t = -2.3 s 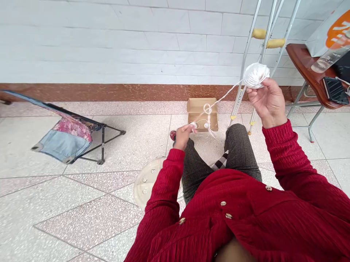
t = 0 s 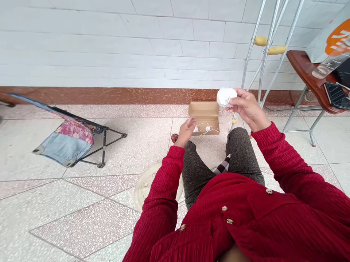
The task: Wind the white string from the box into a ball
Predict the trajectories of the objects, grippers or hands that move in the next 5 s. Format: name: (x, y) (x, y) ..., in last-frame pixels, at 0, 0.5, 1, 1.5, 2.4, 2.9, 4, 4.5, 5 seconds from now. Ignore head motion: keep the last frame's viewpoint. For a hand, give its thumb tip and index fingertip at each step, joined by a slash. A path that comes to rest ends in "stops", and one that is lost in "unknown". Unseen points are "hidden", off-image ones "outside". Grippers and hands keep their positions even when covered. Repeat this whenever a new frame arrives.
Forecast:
large ball of white string: (226, 97) (223, 103) (219, 131) (227, 108) (228, 122) (219, 120) (228, 107) (218, 116) (222, 112)
left hand: (196, 124)/(196, 117) (227, 129)/(225, 138) (212, 118)/(211, 124) (221, 130)/(221, 135) (206, 128)/(206, 129) (222, 126)/(222, 129) (214, 139)/(214, 147) (218, 120)/(220, 118) (220, 130)/(221, 136)
right hand: (228, 100)/(229, 91) (221, 107)/(224, 98) (222, 134)/(218, 125) (224, 115)/(226, 106) (233, 125)/(226, 113) (224, 121)/(219, 115) (227, 109)/(228, 104) (219, 118)/(218, 112) (221, 113)/(223, 109)

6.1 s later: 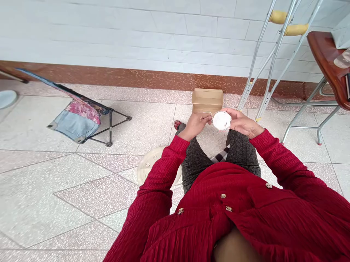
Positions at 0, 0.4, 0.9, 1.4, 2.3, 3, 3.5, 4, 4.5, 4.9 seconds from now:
large ball of white string: (221, 121) (223, 126) (225, 125) (220, 132) (221, 124) (224, 119) (251, 98) (226, 101) (229, 92) (230, 84)
left hand: (212, 118)/(212, 125) (218, 134)/(217, 141) (218, 135)/(217, 143) (215, 133)/(213, 139) (214, 129)/(214, 134) (212, 118)/(214, 119) (192, 106)/(194, 107) (214, 109)/(219, 102) (209, 125)/(209, 131) (201, 126)/(203, 122)
right hand: (226, 127)/(220, 114) (223, 130)/(223, 122) (229, 129)/(226, 119) (222, 137)/(220, 128) (222, 127)/(220, 119) (229, 123)/(219, 111) (254, 102)/(249, 91) (230, 101)/(225, 98) (234, 90)/(230, 87) (233, 86)/(228, 77)

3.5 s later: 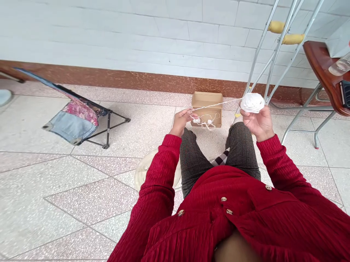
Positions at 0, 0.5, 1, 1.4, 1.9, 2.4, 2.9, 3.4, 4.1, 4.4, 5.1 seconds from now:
large ball of white string: (252, 103) (228, 104) (231, 96) (233, 89) (225, 82) (236, 76) (244, 55) (220, 75) (222, 76) (222, 75) (214, 113)
left hand: (194, 109)/(195, 110) (215, 113)/(220, 106) (210, 128)/(210, 134) (202, 129)/(204, 125) (218, 106)/(220, 114) (216, 118)/(216, 126) (205, 120)/(205, 126) (217, 92)/(214, 87) (210, 114)/(212, 120) (211, 113)/(211, 121) (209, 105)/(207, 114)
right hand: (255, 107)/(250, 96) (232, 105)/(227, 102) (236, 95)/(231, 92) (236, 91)/(231, 82) (228, 85)/(227, 77) (239, 77)/(237, 69) (252, 52)/(239, 44) (225, 77)/(221, 68) (218, 84)/(223, 68) (220, 84)/(224, 64) (217, 119)/(213, 107)

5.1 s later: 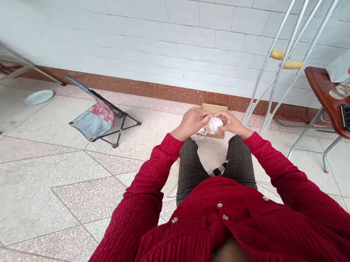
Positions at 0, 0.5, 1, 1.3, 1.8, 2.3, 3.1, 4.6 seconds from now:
large ball of white string: (215, 124) (225, 112) (219, 134) (223, 125) (228, 102) (216, 108) (221, 130) (222, 124)
left hand: (210, 117)/(209, 125) (217, 126)/(217, 134) (214, 125)/(213, 131) (216, 125)/(218, 128) (209, 123)/(210, 127) (221, 113)/(221, 109) (214, 122)/(213, 129) (215, 118)/(216, 123)
right hand: (217, 130)/(215, 118) (226, 115)/(228, 106) (222, 137)/(218, 129) (228, 127)/(220, 115) (230, 105)/(225, 94) (218, 111)/(216, 99) (224, 133)/(217, 125) (226, 126)/(220, 115)

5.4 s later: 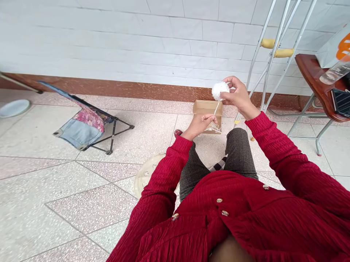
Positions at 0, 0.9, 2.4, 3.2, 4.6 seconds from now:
large ball of white string: (220, 91) (217, 122) (223, 109) (241, 104) (212, 104)
left hand: (215, 116)/(216, 123) (212, 116)/(213, 116) (218, 121)/(217, 119) (190, 113)/(192, 115) (213, 109)/(214, 115)
right hand: (219, 95)/(220, 82) (220, 124)/(213, 110) (224, 107)/(220, 103) (243, 102)/(241, 98) (214, 103)/(212, 95)

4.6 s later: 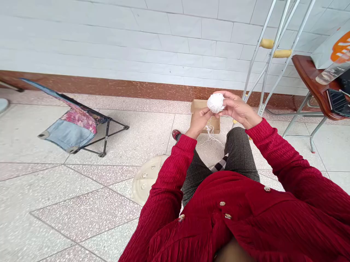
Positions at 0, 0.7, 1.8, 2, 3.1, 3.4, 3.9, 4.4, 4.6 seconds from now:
large ball of white string: (216, 103) (218, 15) (225, 90) (228, 83) (231, 84) (217, 89) (232, 72) (220, 79) (216, 81)
left hand: (216, 108)/(216, 114) (215, 76)/(215, 89) (216, 96)/(216, 96) (212, 105)/(211, 112) (198, 118)/(199, 120) (210, 106)/(210, 97) (208, 117)/(210, 122) (214, 106)/(210, 95) (217, 96)/(214, 92)
right hand: (219, 102)/(215, 93) (215, 35)/outside (230, 93)/(218, 76) (233, 81)/(222, 70) (236, 83)/(231, 78) (220, 89)/(217, 83) (234, 71)/(226, 60) (224, 80)/(217, 69) (220, 83)/(214, 70)

